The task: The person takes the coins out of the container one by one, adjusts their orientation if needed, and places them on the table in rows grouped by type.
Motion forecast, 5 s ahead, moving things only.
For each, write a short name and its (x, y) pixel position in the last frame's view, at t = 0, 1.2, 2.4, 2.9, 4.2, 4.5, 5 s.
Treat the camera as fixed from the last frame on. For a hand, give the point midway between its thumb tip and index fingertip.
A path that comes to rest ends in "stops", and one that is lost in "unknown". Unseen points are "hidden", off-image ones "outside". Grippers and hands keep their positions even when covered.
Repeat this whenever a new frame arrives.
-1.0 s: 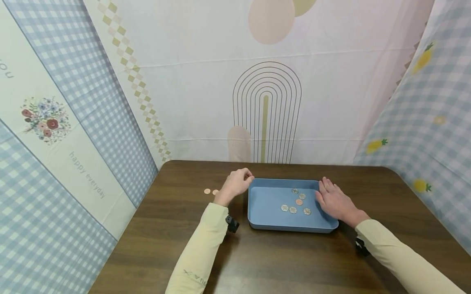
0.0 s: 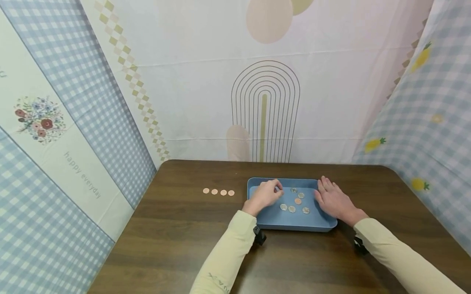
copper coin: (298, 201) hidden hidden (293, 183) (261, 177) (252, 179) (245, 188)
left hand: (284, 191) (302, 195) (301, 191) (294, 182) (263, 175) (255, 177) (248, 186)

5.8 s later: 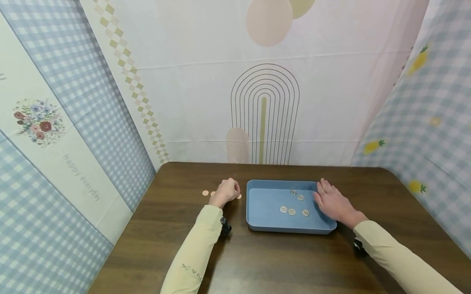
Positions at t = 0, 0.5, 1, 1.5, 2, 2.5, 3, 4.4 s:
left hand: (240, 194) (241, 185) (251, 180) (258, 186) (271, 190) (283, 201) (285, 209) (282, 208)

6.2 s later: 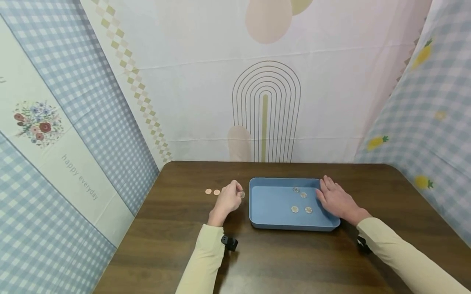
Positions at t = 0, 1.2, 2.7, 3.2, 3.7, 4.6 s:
silver coin: (241, 194) (208, 198) hidden (203, 203) stops
left hand: (243, 191) (209, 196) (219, 188) (239, 185) (254, 186) (281, 205)

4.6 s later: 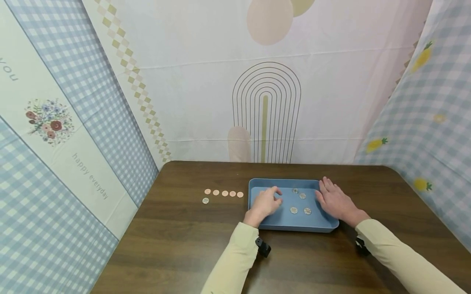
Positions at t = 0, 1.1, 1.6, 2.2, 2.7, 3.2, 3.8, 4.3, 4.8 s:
silver coin: (294, 210) (294, 210) (295, 207) (294, 207) (292, 203) (284, 198) (269, 193) (257, 190) (244, 187)
left hand: (284, 197) (297, 205) (297, 206) (296, 207) (293, 203) (286, 198) (271, 191) (259, 189) (244, 186)

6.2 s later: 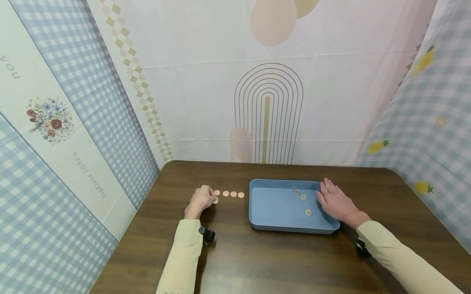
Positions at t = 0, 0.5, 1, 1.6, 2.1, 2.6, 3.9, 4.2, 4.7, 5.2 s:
left hand: (217, 200) (215, 200) (219, 196) (236, 193) (249, 194) (257, 193) (305, 209) (311, 211) stops

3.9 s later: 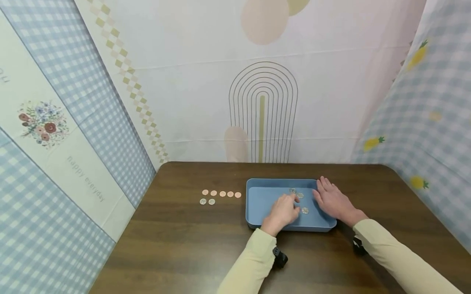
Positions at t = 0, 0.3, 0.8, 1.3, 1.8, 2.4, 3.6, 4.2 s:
silver coin: (305, 210) (305, 210) (306, 210) (306, 211) (306, 211) (301, 201) (270, 184) (252, 187)
left hand: (301, 204) (308, 207) (308, 207) (307, 208) (307, 209) (301, 200) (271, 182) (254, 186)

